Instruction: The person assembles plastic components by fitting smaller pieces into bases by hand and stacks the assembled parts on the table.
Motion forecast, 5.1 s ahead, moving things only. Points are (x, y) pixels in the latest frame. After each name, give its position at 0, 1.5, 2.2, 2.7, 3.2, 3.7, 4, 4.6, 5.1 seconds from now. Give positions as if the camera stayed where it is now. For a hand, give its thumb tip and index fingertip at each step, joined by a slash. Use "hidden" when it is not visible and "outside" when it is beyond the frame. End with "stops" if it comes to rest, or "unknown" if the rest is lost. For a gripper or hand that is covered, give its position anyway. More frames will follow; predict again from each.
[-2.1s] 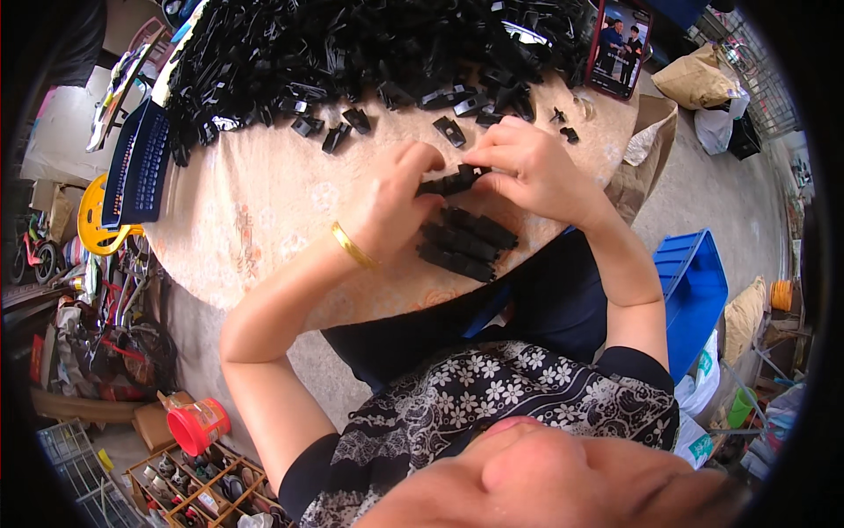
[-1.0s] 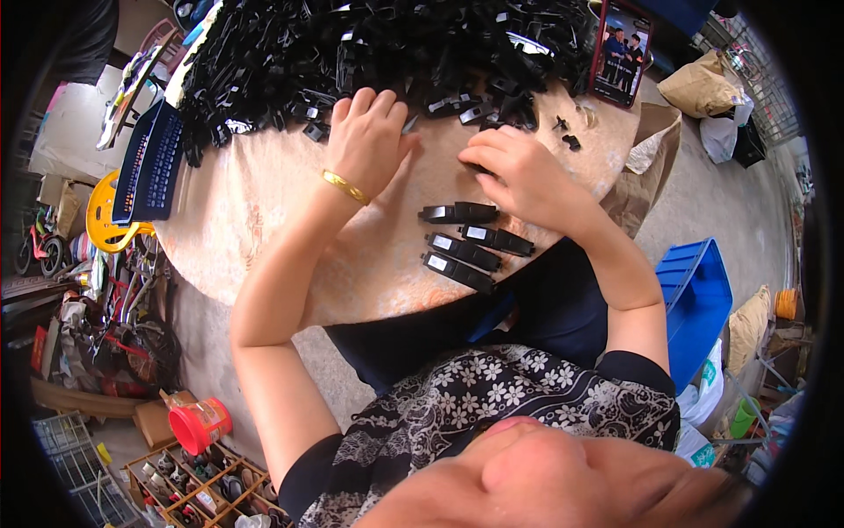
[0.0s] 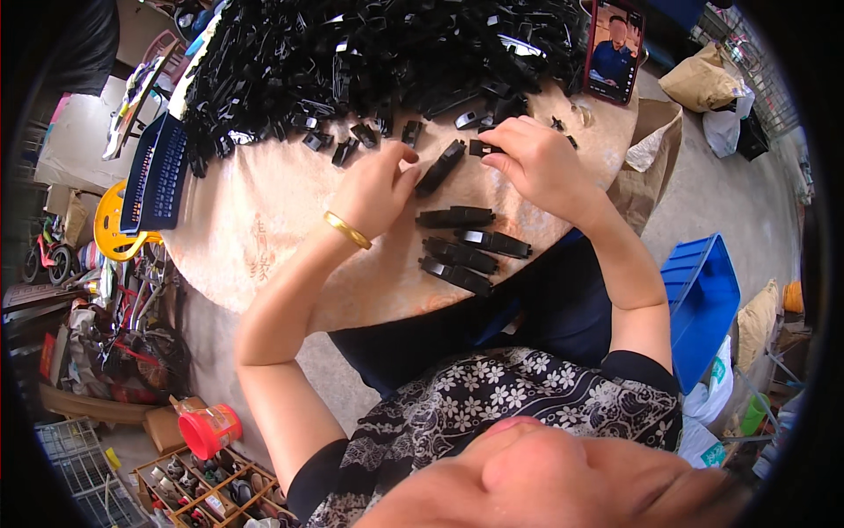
long black plastic base: (440, 168) (474, 251) stops
small black plastic clip: (481, 148) (446, 251) stops
long black plastic base: hidden hidden (416, 144) (431, 157) (425, 186) (419, 191) (444, 203) (441, 209) (464, 218)
small black plastic clip: hidden hidden (481, 165) (460, 180) (471, 188) (476, 211) (470, 180) (457, 205) (436, 222)
left hand: (411, 167)/(408, 157) (412, 142)/(393, 127) (390, 157)/(393, 145) (416, 176)/(413, 153) (430, 210)/(408, 175) (410, 192)/(419, 167) (424, 203)/(436, 185) (435, 219)/(433, 202) (446, 128)/(435, 114)
right hand: (489, 163)/(483, 142) (485, 167)/(486, 148) (493, 172)/(479, 146) (488, 181)/(474, 158) (490, 188)/(484, 170) (491, 219)/(480, 197) (484, 193)/(477, 171) (472, 215)/(473, 201) (462, 179)/(450, 156)

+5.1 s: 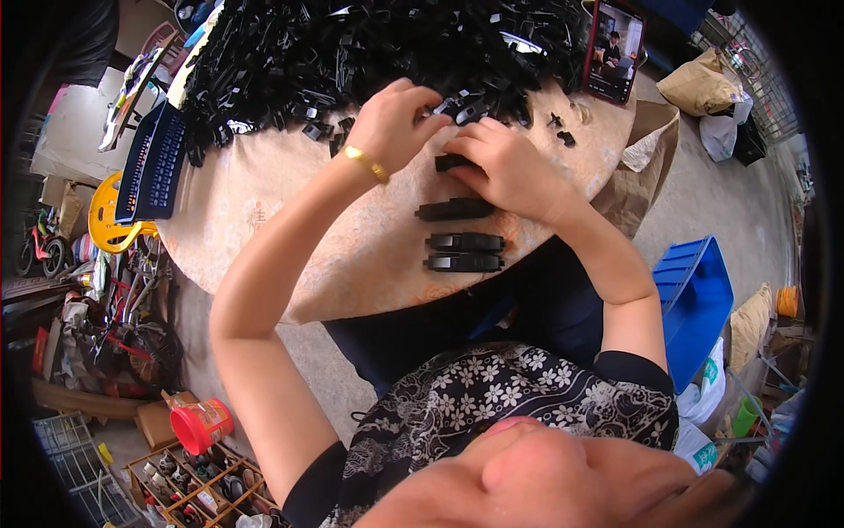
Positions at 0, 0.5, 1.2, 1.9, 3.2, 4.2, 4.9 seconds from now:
long black plastic base: (433, 111) (436, 138) (429, 173) (443, 179) (464, 202) stops
small black plastic clip: (451, 162) (466, 159) (462, 169) (469, 173) (435, 207) stops
long black plastic base: hidden hidden hidden hidden hidden (448, 164) (427, 162)
small black plastic clip: hidden hidden (473, 115) (473, 115) (467, 131) (487, 160) (471, 161)
left hand: (443, 121)/(432, 107) (433, 150)/(431, 130) (429, 184)/(422, 166) (430, 191)/(421, 176) (447, 104)/(430, 87) (425, 179)/(429, 155) (411, 165)/(416, 146)
right hand: (459, 172)/(447, 149) (472, 163)/(464, 144) (478, 183)/(473, 165) (491, 183)/(489, 166) (487, 136)/(467, 120) (500, 168)/(487, 153) (480, 179)/(473, 160)

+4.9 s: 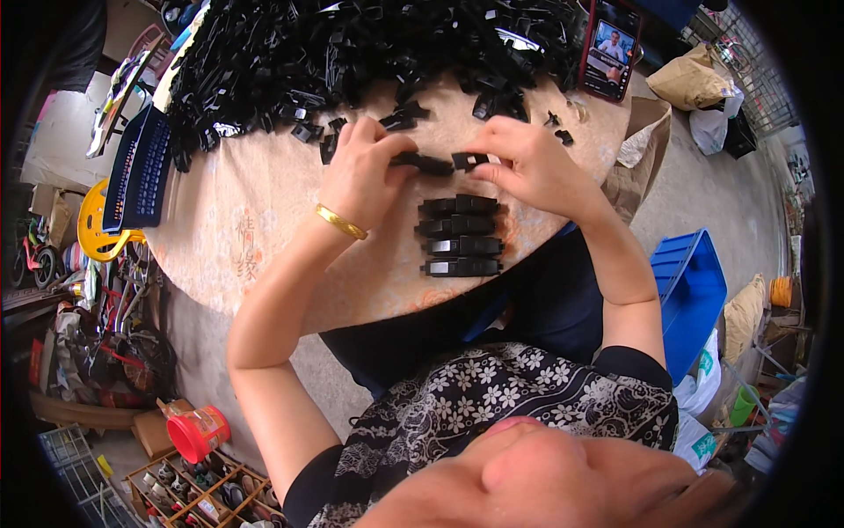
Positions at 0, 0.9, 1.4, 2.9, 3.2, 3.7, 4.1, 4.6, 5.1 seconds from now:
long black plastic base: (423, 162) (465, 198) (466, 210) stops
small black plastic clip: (468, 161) (445, 195) (437, 216) stops
long black plastic base: hidden hidden hidden (412, 162) (425, 172) (435, 181) (435, 215) stops
small black plastic clip: hidden hidden (421, 133) (462, 171) (455, 166) (454, 177) (406, 220) stops
small black plastic clip: hidden hidden hidden (463, 129) (463, 129) (463, 129) (456, 134) (498, 157) (464, 161)
left hand: (406, 166)/(411, 146) (442, 204)/(432, 188) (357, 101)/(350, 63) (394, 162)/(395, 142) (419, 180)/(415, 160) (428, 192)/(420, 175) (335, 99)/(335, 83) (409, 157)/(406, 146) (422, 172)/(419, 156)
right hand: (477, 180)/(470, 160) (458, 175)/(452, 159) (431, 143)/(426, 126) (472, 186)/(471, 165) (476, 176)/(471, 156) (467, 186)/(464, 171) (467, 147)/(454, 122) (503, 161)/(497, 145) (481, 168)/(480, 152)

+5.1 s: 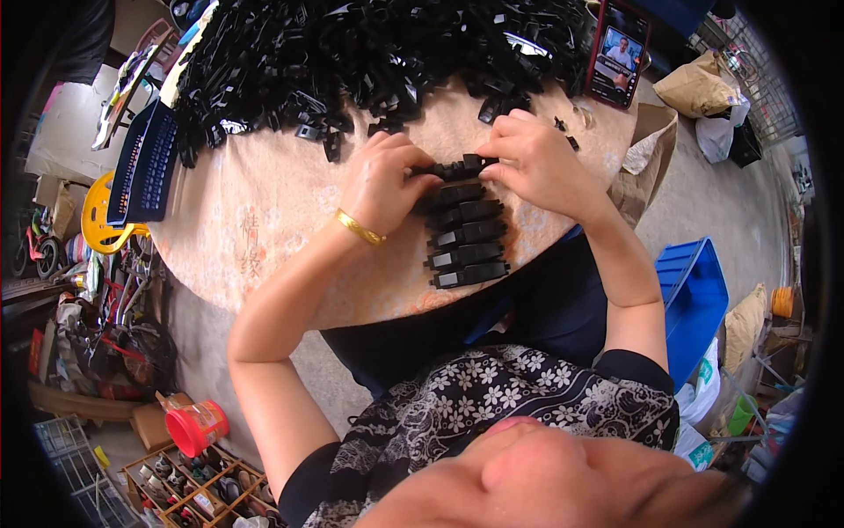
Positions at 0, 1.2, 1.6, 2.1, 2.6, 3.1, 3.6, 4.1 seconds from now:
long black plastic base: (442, 172) (494, 216) stops
small black plastic clip: (471, 164) (439, 190) stops
long black plastic base: hidden hidden (328, 93) (426, 168) (402, 145) (416, 161) (435, 174) (459, 188)
small black plastic clip: hidden (452, 139) (475, 125) (472, 145) (466, 175) (473, 175) (462, 167) (433, 201)
left hand: (428, 174)/(425, 158) (366, 108)/(359, 80) (341, 91)/(344, 79) (400, 149)/(392, 148) (408, 167)/(408, 144) (402, 163)/(404, 143) (420, 186)/(414, 167) (403, 133)/(394, 108)
right hand: (488, 171)/(487, 155) (456, 154)/(445, 128) (474, 149)/(463, 133) (483, 157)/(485, 145) (474, 181)/(465, 165) (481, 180)/(474, 161) (475, 175)/(470, 158) (464, 147)/(458, 122)

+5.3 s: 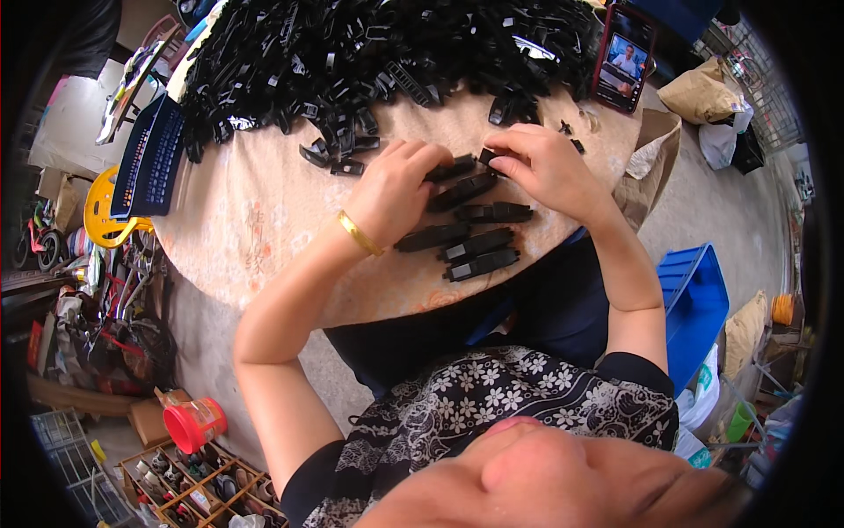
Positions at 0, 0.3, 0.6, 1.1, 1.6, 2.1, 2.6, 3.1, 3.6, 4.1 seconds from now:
long black plastic base: (451, 168) (448, 163) (447, 160) (469, 195) stops
small black plastic clip: (491, 158) (487, 155) (472, 155) (460, 193) (442, 205) stops
long black plastic base: hidden hidden hidden hidden hidden (378, 132) (456, 173) (443, 172) (453, 188) (469, 192)
small black plastic clip: hidden hidden hidden hidden (500, 122) (482, 135) (497, 167) (476, 164) (432, 192) (439, 194)
left hand: (429, 183)/(443, 162) (424, 169)/(431, 151) (430, 169)/(434, 151) (435, 185)/(432, 166) (329, 141)/(351, 116) (357, 137)/(367, 116) (435, 182)/(441, 166) (429, 182)/(427, 165) (425, 167)/(425, 150) (364, 105)/(368, 91)
right hand: (497, 167)/(491, 146) (498, 164)/(489, 143) (494, 159)/(483, 142) (486, 185)/(475, 171) (503, 130)/(488, 111) (487, 148)/(479, 129) (508, 173)/(506, 157) (490, 173)/(485, 156) (486, 178)/(481, 163) (516, 142)/(503, 124)

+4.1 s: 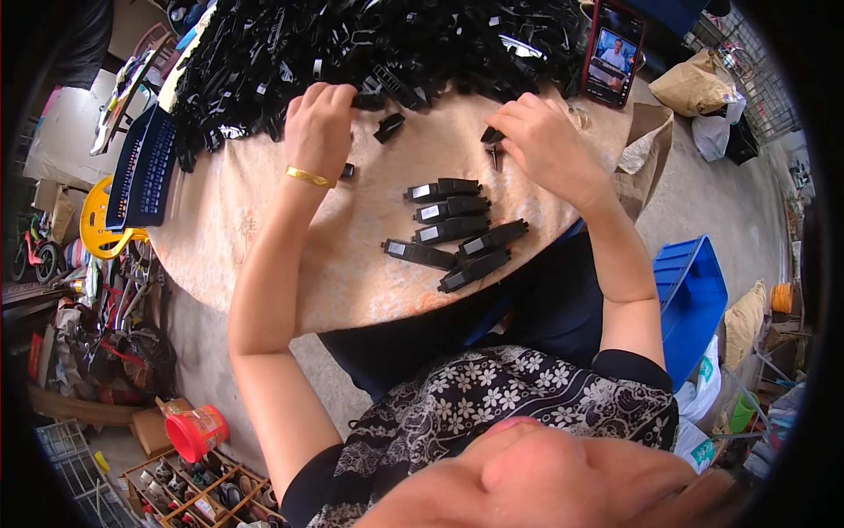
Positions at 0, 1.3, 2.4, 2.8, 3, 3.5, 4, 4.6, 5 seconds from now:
long black plastic base: (365, 102) (444, 163) (442, 169) (460, 179) stops
small black plastic clip: (492, 135) (485, 158) (459, 164) (432, 186) stops
long black plastic base: hidden hidden hidden hidden hidden (374, 104) (424, 153) (444, 167) (441, 177)
small black plastic clip: hidden hidden hidden (514, 99) (516, 116) (501, 128) (468, 157) (469, 156) (472, 168)
left hand: (353, 110)/(357, 96) (422, 172)/(424, 153) (436, 180)/(430, 166) (430, 134)/(423, 92) (412, 133)/(402, 111) (379, 114)/(368, 93) (411, 173)/(424, 135) (416, 168)/(428, 146) (429, 185)/(426, 170)
right hand: (506, 141)/(493, 124) (494, 164)/(486, 150) (469, 172)/(465, 158) (510, 109)/(512, 88) (511, 126)/(507, 98) (504, 151)/(489, 134) (475, 167)/(461, 141) (471, 176)/(455, 152) (485, 177)/(476, 157)

